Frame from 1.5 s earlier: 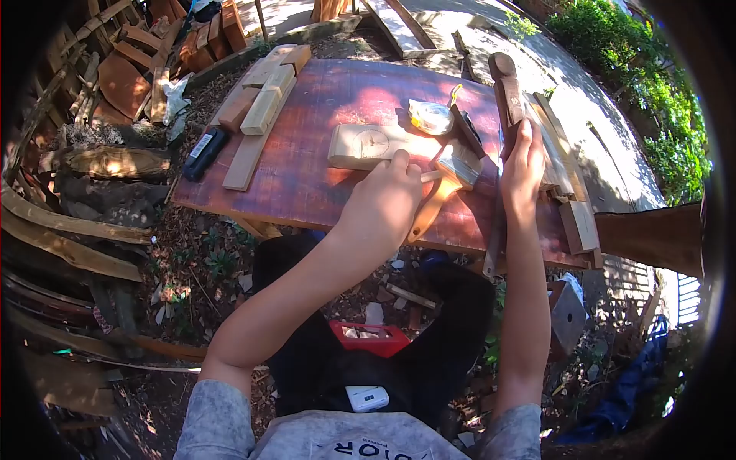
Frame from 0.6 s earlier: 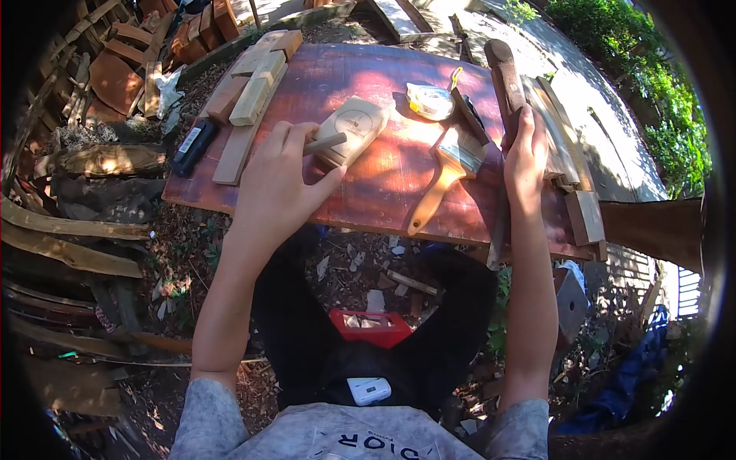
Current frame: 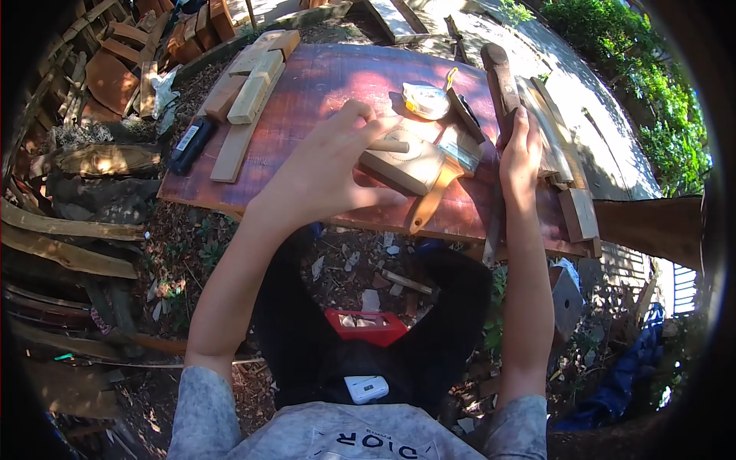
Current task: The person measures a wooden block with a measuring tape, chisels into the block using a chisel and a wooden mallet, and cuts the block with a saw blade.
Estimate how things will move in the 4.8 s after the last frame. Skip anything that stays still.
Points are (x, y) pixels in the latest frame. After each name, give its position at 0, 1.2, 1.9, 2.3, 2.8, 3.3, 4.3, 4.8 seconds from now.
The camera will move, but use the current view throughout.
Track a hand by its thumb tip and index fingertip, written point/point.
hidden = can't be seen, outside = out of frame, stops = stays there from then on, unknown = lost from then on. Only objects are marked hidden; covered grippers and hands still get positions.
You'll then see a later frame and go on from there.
wooden block with circle marking: (403, 161) (387, 166) stops
chisel with wooden handle: (379, 145) (441, 227) (434, 173) (436, 167) (442, 173) (431, 170) (420, 158) (421, 150)
left hand: (391, 191)/(389, 125) (427, 239)/(428, 211) (457, 202)/(464, 181) (472, 198)/(474, 177) (469, 212)/(475, 194) (468, 200)/(470, 181) (461, 179)/(462, 161) (458, 169)/(464, 153)

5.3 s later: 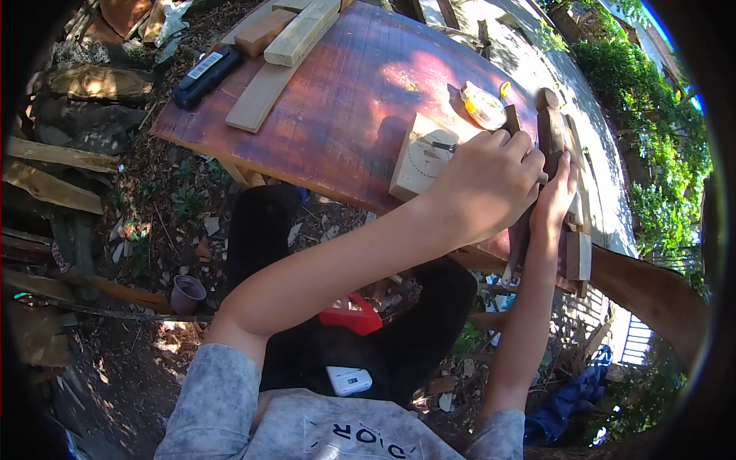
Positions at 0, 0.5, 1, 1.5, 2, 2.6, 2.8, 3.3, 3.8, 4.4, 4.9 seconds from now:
chisel with wooden handle: (489, 161) (487, 161) (489, 143) (491, 144) (491, 144) (490, 143) (490, 143) (485, 143) (480, 141) (477, 139) (471, 138)
dark wooden mallet: (552, 133) (550, 132) (584, 159) (606, 204) (590, 206) (603, 222) (590, 219) (604, 225) (627, 238) (617, 233) (594, 221)
left hand: (529, 186)/(526, 168) (530, 190)/(525, 171) (538, 159)/(516, 153) (535, 158)/(514, 153) (534, 158)/(515, 151) (535, 157)/(518, 149) (533, 158)/(518, 148) (531, 157)/(513, 150) (527, 160)/(511, 144) (521, 157)/(507, 144) (514, 153)/(502, 143)
right hand: (569, 155)/(560, 143) (568, 154)/(559, 143) (584, 179)/(569, 163) (602, 232)/(598, 208) (582, 237)/(591, 211) (573, 245)/(595, 218) (573, 253)/(593, 225) (589, 252)/(604, 229) (619, 259)/(624, 238) (607, 244)/(614, 228) (579, 232)/(586, 212)

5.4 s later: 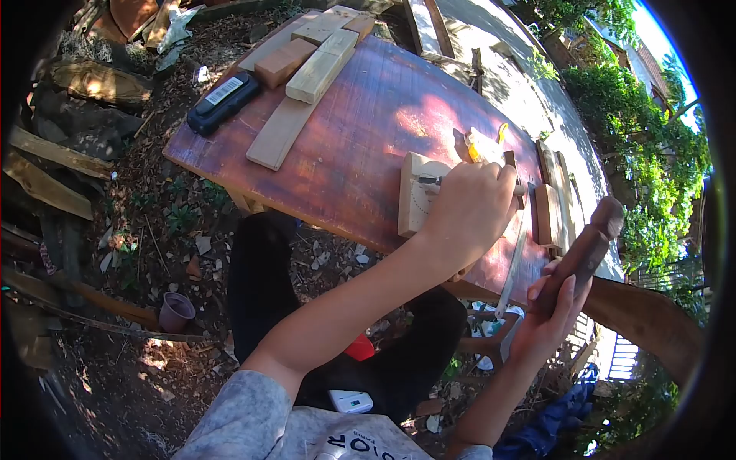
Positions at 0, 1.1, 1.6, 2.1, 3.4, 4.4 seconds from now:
chisel with wooden handle: (471, 185) (488, 190) (488, 188) (488, 171) (484, 170) (478, 173)
dark wooden mallet: (581, 255) (567, 255) (564, 255) (592, 247) (545, 225) (577, 238)
left hand: (511, 202)/(499, 188) (530, 211)/(520, 197) (530, 207)/(521, 190) (525, 179)/(514, 173) (521, 180)/(507, 173) (515, 182)/(505, 173)
right hand: (576, 278)/(579, 258) (559, 281)/(564, 258) (556, 280)/(562, 255) (583, 276)/(582, 259) (536, 257)/(551, 226) (552, 256)/(567, 238)

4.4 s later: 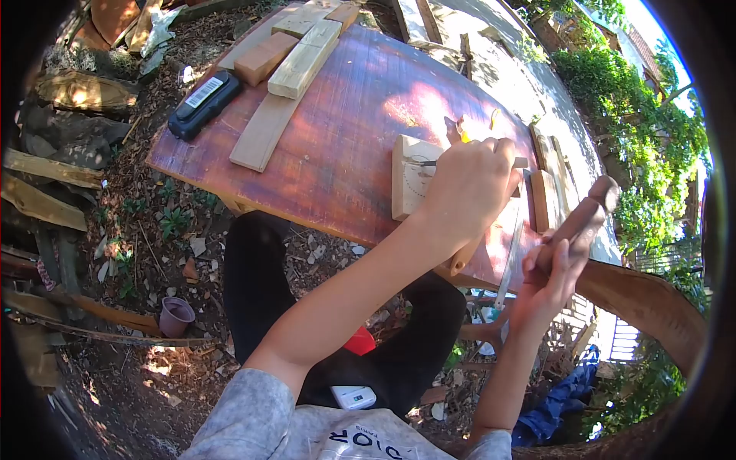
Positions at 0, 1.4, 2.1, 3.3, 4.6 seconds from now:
chisel with wooden handle: (473, 163) (465, 164) (458, 163) (476, 186) (486, 180)
dark wooden mallet: (576, 227) (569, 223) (568, 215) (570, 246) (580, 260)
left hand: (511, 171)/(501, 163) (498, 174)/(489, 166) (488, 173)/(481, 162) (504, 214)/(497, 200) (531, 202)/(516, 189)
right hand: (551, 246)/(565, 226) (563, 246)/(567, 226) (567, 242)/(573, 216) (567, 272)/(564, 244) (565, 292)/(577, 252)

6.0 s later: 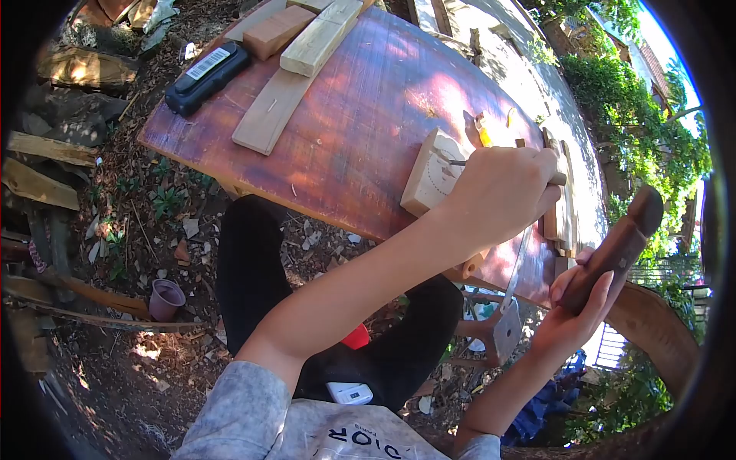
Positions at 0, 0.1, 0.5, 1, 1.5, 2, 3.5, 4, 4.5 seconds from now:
chisel with wooden handle: (506, 170) (506, 172) (501, 170) (496, 170) (496, 171) (491, 170) (482, 167) stops
dark wooden mallet: (615, 248) (585, 243) (549, 243) (586, 255) (552, 245) (540, 245) (544, 248) (563, 247) (536, 244)
left hand: (555, 191)/(536, 180) (549, 190)/(531, 180) (541, 191)/(525, 178) (539, 194)/(521, 179) (536, 192)/(519, 178) (532, 191)/(518, 180) (525, 186)/(511, 177) stops
right hand: (604, 269)/(605, 244) (578, 264)/(582, 238) (544, 270)/(549, 239) (591, 276)/(579, 249) (549, 269)/(553, 242) (534, 273)/(545, 241) (540, 275)/(546, 244) (552, 269)/(555, 243) (531, 273)/(536, 243)

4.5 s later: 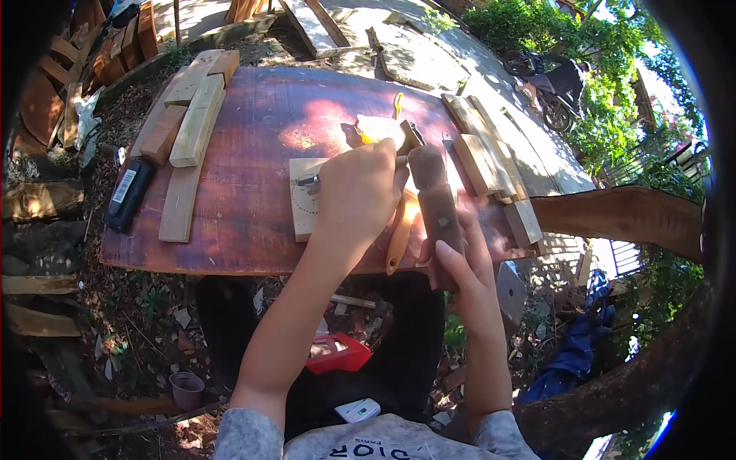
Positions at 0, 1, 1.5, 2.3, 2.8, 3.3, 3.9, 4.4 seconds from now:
dark wooden mallet: (438, 214) (432, 214) (444, 208) (435, 208) (445, 204) (439, 201) (450, 202) (438, 204)
left hand: (404, 168)/(390, 164) (395, 168)/(382, 160) (406, 167)/(392, 164) (418, 170)/(403, 161) (397, 160)/(385, 154) (385, 167)/(380, 155) (409, 176)/(402, 164) (398, 172)/(389, 161)
right hand: (439, 244)/(443, 212) (438, 243)/(439, 208) (450, 231)/(446, 204) (440, 225)/(435, 207) (454, 228)/(449, 202) (450, 224)/(447, 196) (455, 226)/(463, 195) (455, 219)/(440, 206)

